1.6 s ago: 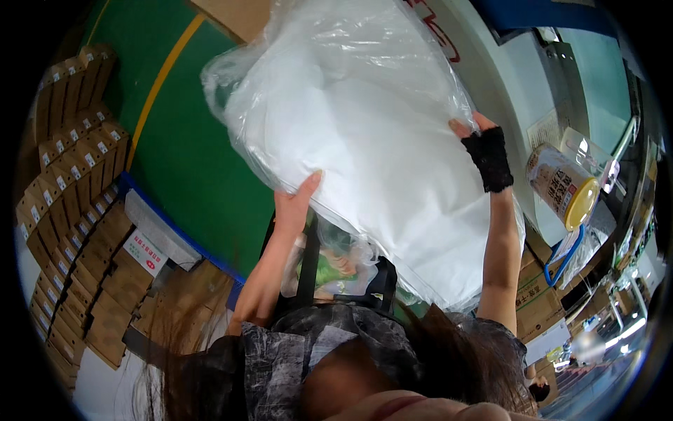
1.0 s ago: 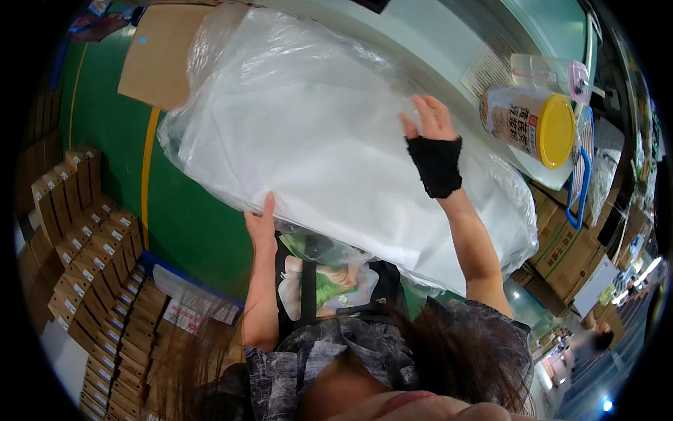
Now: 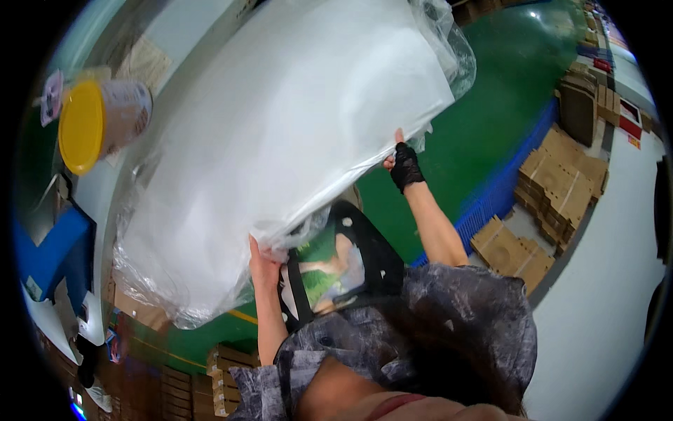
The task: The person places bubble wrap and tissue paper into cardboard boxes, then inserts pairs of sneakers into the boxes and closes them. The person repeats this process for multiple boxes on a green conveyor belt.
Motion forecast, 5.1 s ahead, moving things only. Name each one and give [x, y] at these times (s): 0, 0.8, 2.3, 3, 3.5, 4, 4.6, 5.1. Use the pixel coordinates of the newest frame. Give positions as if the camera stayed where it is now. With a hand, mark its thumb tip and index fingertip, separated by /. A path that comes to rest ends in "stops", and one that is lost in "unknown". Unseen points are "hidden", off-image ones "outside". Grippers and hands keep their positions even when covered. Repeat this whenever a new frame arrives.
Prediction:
plastic-wrapped stack of white paper: [289, 147] [272, 129] stops
small white desiccant packet: hidden hidden hidden [534, 132] [544, 44] outside hidden hidden
left hand: [250, 238]/[267, 230] [223, 265]/[213, 272] [122, 261]/[95, 276] [548, 135]/[543, 139] [556, 43]/[549, 44] unknown
right hand: [387, 137]/[387, 148] [316, 66]/[316, 49] [236, 130]/[247, 122] [552, 121]/[539, 108] [551, 38]/[544, 38] unknown

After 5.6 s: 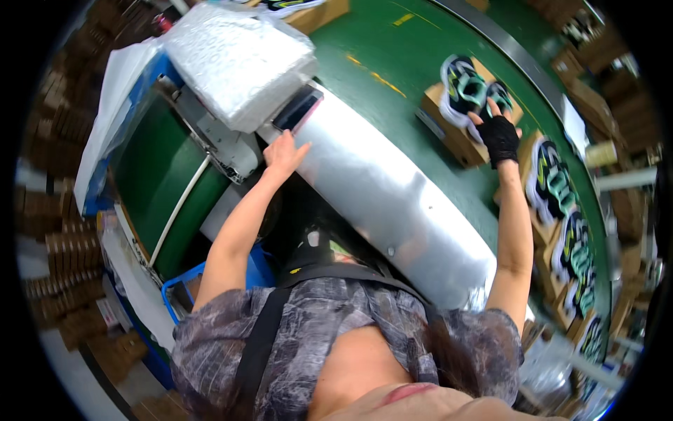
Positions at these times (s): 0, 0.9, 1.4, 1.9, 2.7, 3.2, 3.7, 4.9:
brown 361° kids shoebox: [463, 121] [463, 121] [497, 130] [520, 157] [590, 114] [501, 97] [410, 90] [419, 60]
black and mint sneaker: [461, 92] [363, 192] [368, 192] stops
black and mint sneaker: [494, 100] [401, 183] stops
patterned white tissue sheet: hidden hidden hidden hidden hidden hidden [231, 49] [258, 36]
left hand: [308, 145]/[288, 138] [294, 111]/[288, 110] [467, 107]/[461, 112] [482, 131]/[475, 137] [419, 376]/[524, 345] [247, 350]/[326, 343] [274, 66]/[256, 52] [251, 1]/[253, 6]
right hand: [471, 119]/[487, 106] [388, 230]/[393, 221] [463, 276]/[474, 271] [486, 198]/[510, 187] [486, 215]/[486, 209] [456, 175]/[460, 167] [410, 128]/[406, 126] [351, 105]/[368, 80]

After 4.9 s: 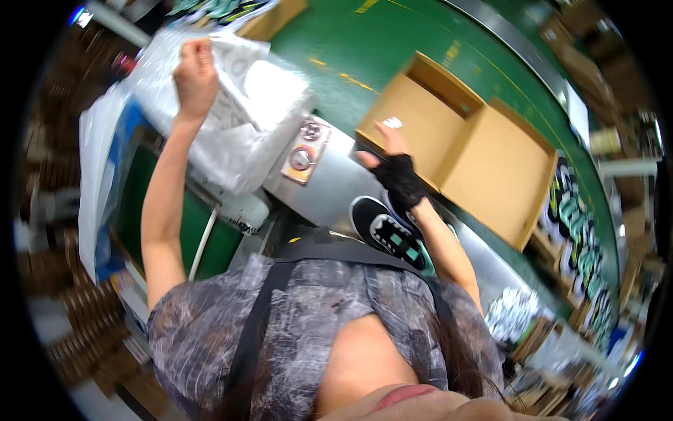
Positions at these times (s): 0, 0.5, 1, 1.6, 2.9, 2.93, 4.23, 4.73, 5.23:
brown 361° kids shoebox: [447, 147] [447, 147] [447, 147] [447, 147] [447, 147] [447, 147] [444, 115] [183, 80] [193, 319]
black and mint sneaker: [391, 237] [391, 237] [391, 237] [439, 130] hidden hidden hidden hidden hidden
black and mint sneaker: [412, 216] [412, 216] [412, 216] [412, 216] [414, 104] [414, 110] hidden hidden hidden
black and mint sneaker: [544, 188] [544, 188] [544, 188] [544, 188] [544, 188] [544, 188] [544, 188] [522, 157] [445, 184]
black and mint sneaker: [559, 204] [559, 204] [559, 204] [559, 204] [559, 204] [559, 204] [559, 204] [545, 171] [479, 178]
patterned white tissue sheet: [233, 89] [438, 114] [471, 154] [471, 135] [449, 129] [449, 129] hidden hidden hidden
left hand: [212, 45]/[216, 49] [427, 115]/[435, 85] [375, 90]/[367, 93] [382, 64]/[381, 66] [417, 96]/[415, 110] [418, 95]/[414, 112] [396, 92]/[407, 104] [133, 157]/[143, 136] [293, 140]/[291, 126]
right hand: [362, 156]/[378, 123] [541, 200]/[552, 211] [453, 269]/[473, 264] [432, 137]/[436, 136] [420, 210]/[436, 197] [417, 210]/[431, 199] [459, 167]/[458, 143] [529, 182]/[546, 174] [479, 243]/[491, 232]

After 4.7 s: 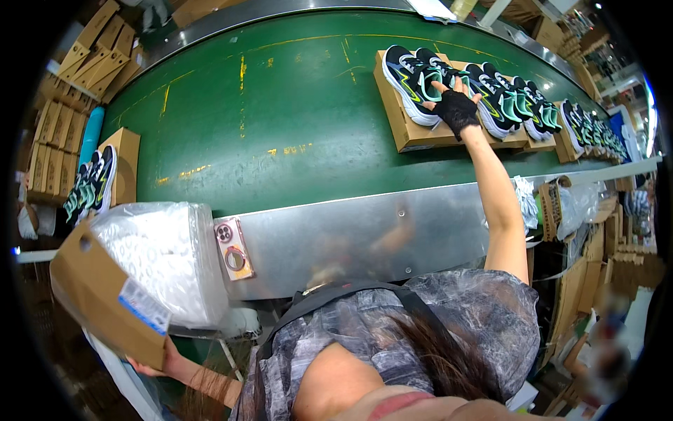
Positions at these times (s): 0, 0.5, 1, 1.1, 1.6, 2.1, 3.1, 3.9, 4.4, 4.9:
brown 361° kids shoebox: [108, 295] outside outside outside hidden hidden hidden hidden hidden hidden
brown 361° kids shoebox: [421, 116] [421, 116] [423, 92] [414, 96] [372, 127] stops
black and mint sneaker: [412, 84] [371, 175] [373, 260] [373, 260] [373, 260] [373, 260] [373, 260] [373, 260] [337, 163] hidden
black and mint sneaker: [442, 76] [396, 143] [376, 224] stops
patterned white tissue sheet: hidden hidden hidden hidden [154, 268] [154, 268] [207, 182] [374, 125] [356, 123] [350, 117]
left hand: [131, 350]/[126, 330] [212, 256]/[204, 245] [398, 204]/[383, 200] [399, 192]/[380, 166] [324, 193]/[312, 195] [184, 251]/[163, 249] [274, 120]/[278, 117] [247, 160]/[246, 164] [249, 165]/[248, 159] [288, 131]/[288, 131]
right hand: [425, 107]/[436, 85] [423, 200]/[425, 181] [427, 130]/[424, 113] [417, 145]/[420, 118] [488, 212]/[491, 209] [490, 206]/[494, 203] [319, 168]/[315, 131] [445, 222]/[454, 202] [365, 200]/[363, 189] [360, 170]/[359, 158]

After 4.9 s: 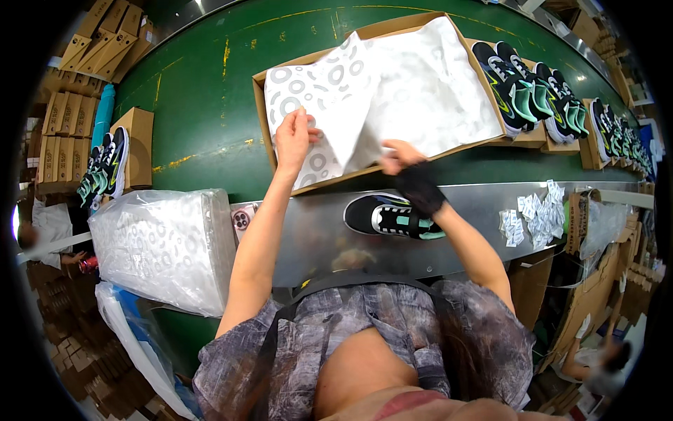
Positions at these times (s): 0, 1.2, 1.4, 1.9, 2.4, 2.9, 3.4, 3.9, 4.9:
brown 361° kids shoebox: [368, 105] [381, 84] [329, 100] [341, 105] [387, 141] [276, 175] [203, 360] [221, 403] hidden
black and mint sneaker: [392, 218] [341, 109] hidden hidden hidden hidden hidden hidden hidden
black and mint sneaker: [501, 88] [501, 88] [501, 88] [501, 88] [501, 88] [501, 88] [451, 79] [379, 251] [399, 260]
black and mint sneaker: [524, 82] [524, 82] [524, 82] [524, 82] [524, 82] [524, 82] [480, 65] [373, 216] [395, 221]
left hand: [308, 114]/[308, 112] [343, 118]/[348, 127] [254, 129]/[271, 121] [277, 109]/[289, 115] [323, 153]/[326, 150] [211, 224]/[229, 197] [198, 348]/[196, 333] [405, 201]/[391, 196] [342, 182]/[328, 165]
right hand: [388, 163]/[387, 149] [390, 154]/[405, 144] [396, 161]/[386, 139] [381, 154]/[365, 131] [354, 222]/[351, 194] [486, 122]/[498, 100] [490, 121]/[497, 108] [434, 245]/[431, 229] [521, 181]/[513, 176]

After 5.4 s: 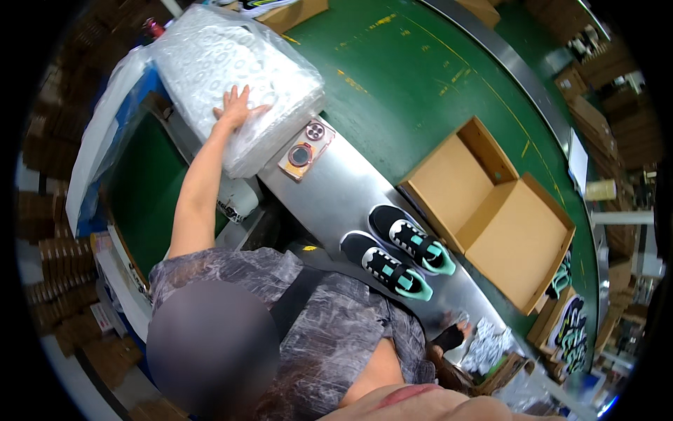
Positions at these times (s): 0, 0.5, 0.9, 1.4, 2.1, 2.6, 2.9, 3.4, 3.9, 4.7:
brown 361° kids shoebox: [484, 210] [484, 210] [484, 210] [484, 210] [484, 210] [484, 210] [484, 210] [484, 210] [484, 210] [477, 194]
black and mint sneaker: [386, 265] [386, 265] [386, 265] [386, 265] [386, 265] [385, 261] [414, 214] hidden hidden hidden
black and mint sneaker: [412, 240] [412, 240] [412, 240] [412, 240] [412, 240] [412, 240] [412, 240] [412, 240] [419, 222] [467, 182]
patterned white tissue sheet: [237, 84] [246, 79] [248, 79] [549, 192] [507, 202] [500, 210] [487, 194] [500, 192] stops
small white desiccant packet: [464, 324] [488, 220] [431, 159] [431, 159] [431, 159] hidden hidden hidden hidden hidden
left hand: [266, 109]/[247, 88] [257, 94]/[252, 88] [223, 69]/[220, 77] [529, 135]/[529, 143] [404, 106]/[385, 81] [416, 142]/[414, 142] [392, 127]/[388, 124] [466, 184]/[467, 168] [438, 210]/[449, 186] [470, 182]/[453, 188]
right hand: [462, 328]/[464, 330] [486, 219]/[493, 210] [471, 204]/[471, 196] [484, 193]/[497, 178] [552, 322]/[546, 332] [385, 302]/[393, 290] [421, 261]/[435, 249] [426, 192]/[428, 190] [424, 250]/[433, 251] [467, 239]/[473, 239]

